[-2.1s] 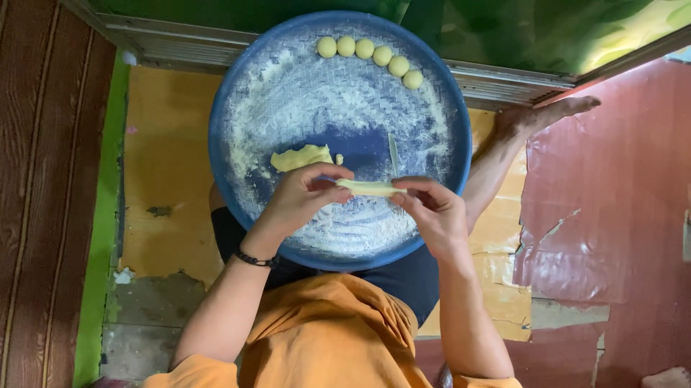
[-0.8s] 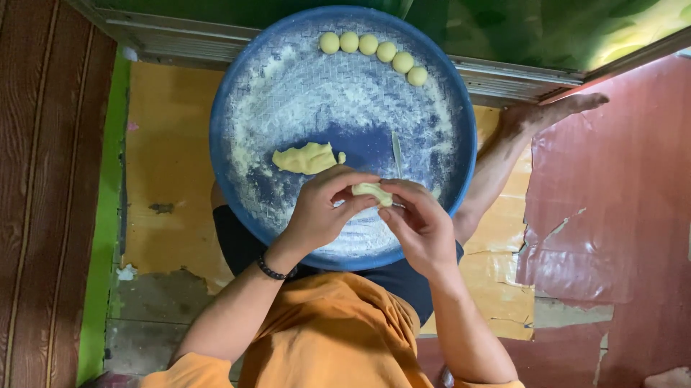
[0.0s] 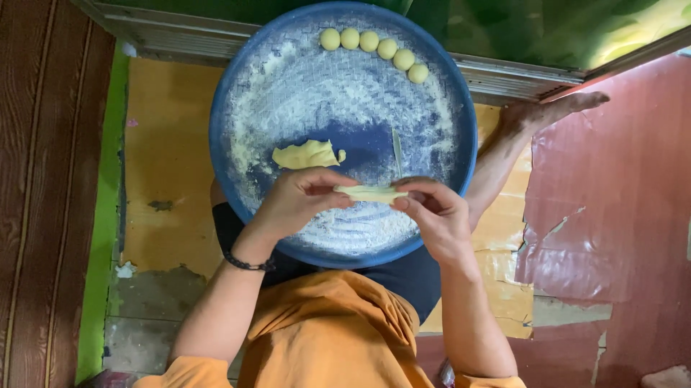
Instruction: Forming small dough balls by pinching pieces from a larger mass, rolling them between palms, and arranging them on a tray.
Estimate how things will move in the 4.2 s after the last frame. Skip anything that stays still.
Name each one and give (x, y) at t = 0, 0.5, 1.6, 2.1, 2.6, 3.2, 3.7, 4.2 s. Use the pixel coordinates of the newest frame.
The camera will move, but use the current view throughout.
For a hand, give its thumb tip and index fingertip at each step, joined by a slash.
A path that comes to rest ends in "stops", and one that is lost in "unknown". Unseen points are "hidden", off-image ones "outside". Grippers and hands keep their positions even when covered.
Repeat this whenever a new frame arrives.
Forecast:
small piece of yellow dough: (370, 194) (373, 153) (368, 193) (368, 167) (364, 171) (368, 184) (369, 177) (368, 141)
left hand: (348, 200)/(350, 182) (368, 188)/(356, 153) (351, 198)/(353, 180) (349, 178)/(345, 154) (358, 186)/(353, 158) (364, 190)/(365, 174) (346, 178)/(351, 169) (362, 168)/(351, 138)
right hand: (400, 198)/(402, 180) (386, 190)/(392, 174) (387, 206)/(386, 189) (394, 181)/(409, 159) (382, 201)/(401, 164) (379, 191)/(376, 177) (392, 181)/(392, 170) (376, 182)/(395, 148)

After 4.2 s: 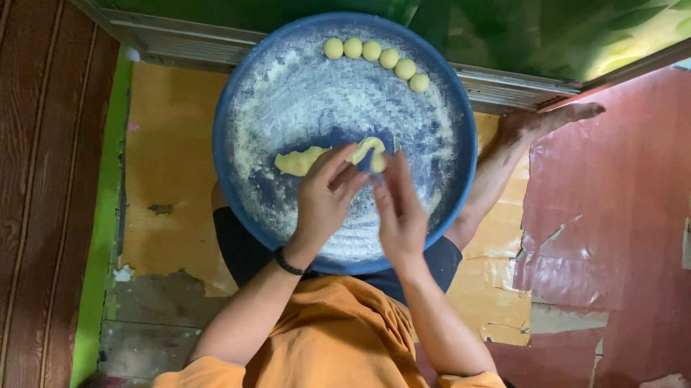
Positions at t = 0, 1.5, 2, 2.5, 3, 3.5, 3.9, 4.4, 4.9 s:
small piece of yellow dough: (370, 149) (368, 148) (372, 183) (376, 197) (370, 153) (372, 187) (370, 194) (364, 191) (368, 159)
left hand: (365, 174)/(354, 145) (355, 169)/(346, 140) (366, 193)/(367, 160) (356, 206)/(356, 188) (361, 180)/(348, 151) (362, 188)/(367, 170) (363, 197)/(363, 183) (347, 194)/(350, 184) (354, 187)/(343, 159)
right hand: (378, 188)/(397, 155) (390, 181)/(403, 153) (373, 196)/(384, 164) (392, 204)/(396, 187) (383, 202)/(397, 164) (374, 197)/(378, 173) (372, 203)/(374, 188) (390, 203)/(381, 190) (385, 189)/(397, 166)

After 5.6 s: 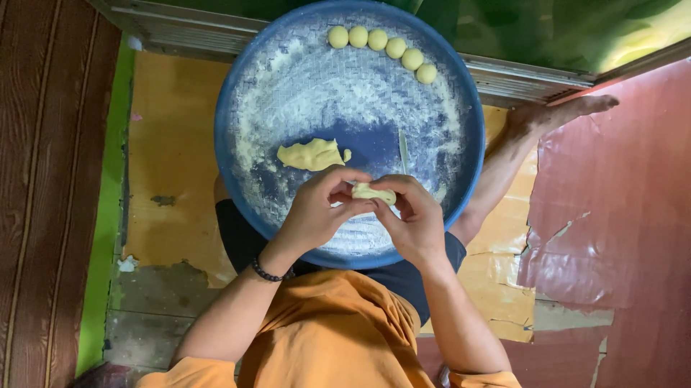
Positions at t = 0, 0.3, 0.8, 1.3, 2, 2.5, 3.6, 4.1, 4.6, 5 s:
small piece of yellow dough: (374, 194) (376, 196) (370, 182) (365, 161) (374, 192) (376, 177) (371, 196) (369, 194) (370, 158) (370, 191)
left hand: (372, 205)/(369, 177) (362, 198)/(364, 182) (339, 187)/(343, 171) (362, 180)/(355, 151) (356, 195)/(357, 179) (345, 187)/(345, 168) (367, 200)/(369, 181) (343, 202)/(348, 185) (370, 184)/(358, 151) (366, 196)/(369, 171)
right hand: (376, 201)/(376, 184) (387, 204)/(387, 190) (404, 192)/(408, 170) (379, 206)/(403, 162) (386, 198)/(387, 180) (416, 180)/(425, 154) (380, 204)/(378, 189) (397, 199)/(397, 186) (372, 216)/(390, 172) (372, 203)/(382, 170)

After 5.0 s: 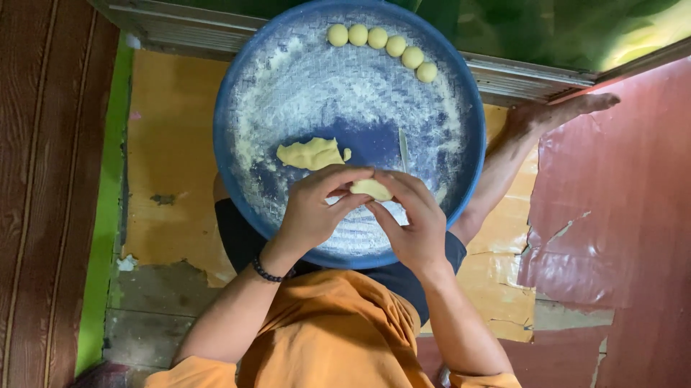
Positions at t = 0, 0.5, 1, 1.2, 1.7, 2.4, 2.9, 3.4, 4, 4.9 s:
small piece of yellow dough: (371, 189) (377, 195) (365, 160) (362, 169) (375, 192) (372, 157) (313, 179) hidden hidden hidden
left hand: (367, 194)/(371, 169) (360, 204)/(359, 185) (362, 186)/(350, 151) (357, 188)/(354, 158) (362, 203)/(362, 183) (364, 186)/(354, 151) (305, 141)/(323, 164) (328, 146)/(366, 131) (364, 176)/(394, 147) (355, 190)/(403, 168)
right hand: (373, 201)/(383, 168) (393, 199)/(394, 184) (371, 213)/(398, 164) (382, 206)/(401, 165) (384, 200)/(385, 183) (389, 201)/(421, 157) (414, 203)/(412, 177) (329, 243)/(347, 158) (368, 196)/(397, 116) (373, 179)/(391, 121)

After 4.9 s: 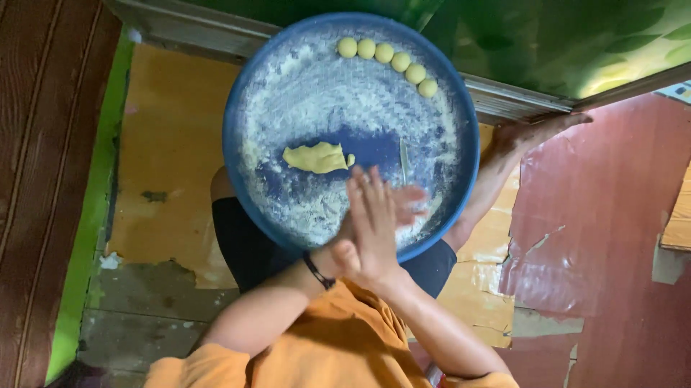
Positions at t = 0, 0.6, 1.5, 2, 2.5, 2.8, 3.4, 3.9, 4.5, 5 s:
left hand: (361, 204)/(406, 185) (330, 172)/(343, 168) (341, 188)/(366, 177) (343, 166)/(384, 155) (362, 184)/(385, 167) (355, 171)/(381, 158) (330, 154)/(371, 145) (345, 201)/(370, 150) (350, 166)/(366, 150) (344, 154)/(367, 142)
right hand: (381, 195)/(398, 140) (391, 172)/(384, 154) (340, 234)/(355, 157) (369, 207)/(388, 166) (373, 211)/(383, 148) (346, 223)/(350, 163) (335, 204)/(342, 147) (342, 199)/(352, 145) (335, 220)/(340, 152) (340, 206)/(353, 141)

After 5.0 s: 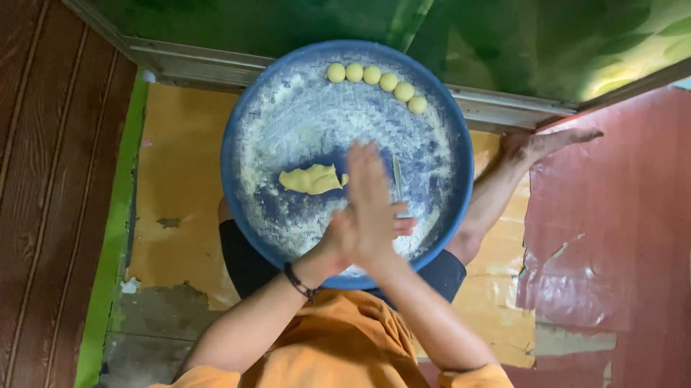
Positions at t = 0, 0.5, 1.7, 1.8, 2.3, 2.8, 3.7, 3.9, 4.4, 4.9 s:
small piece of yellow dough: hidden (371, 194) (366, 233) (365, 231) (361, 217) (358, 218) (353, 218) (358, 215) (352, 207) (355, 218)
left hand: (342, 168)/(364, 155) (356, 179)/(375, 165) (350, 207)/(381, 185) (353, 254)/(356, 204) (336, 164)/(387, 145) (344, 173)/(397, 162) (340, 168)/(389, 152) (348, 171)/(384, 162) (341, 163)/(375, 150) (334, 164)/(396, 160)
right hand: (336, 218)/(349, 155) (377, 215)/(391, 178) (417, 279)/(410, 190) (370, 262)/(363, 193) (355, 228)/(356, 201) (366, 253)/(376, 188) (350, 228)/(345, 194) (364, 232)/(375, 184) (424, 240)/(440, 161) (373, 238)/(369, 224)

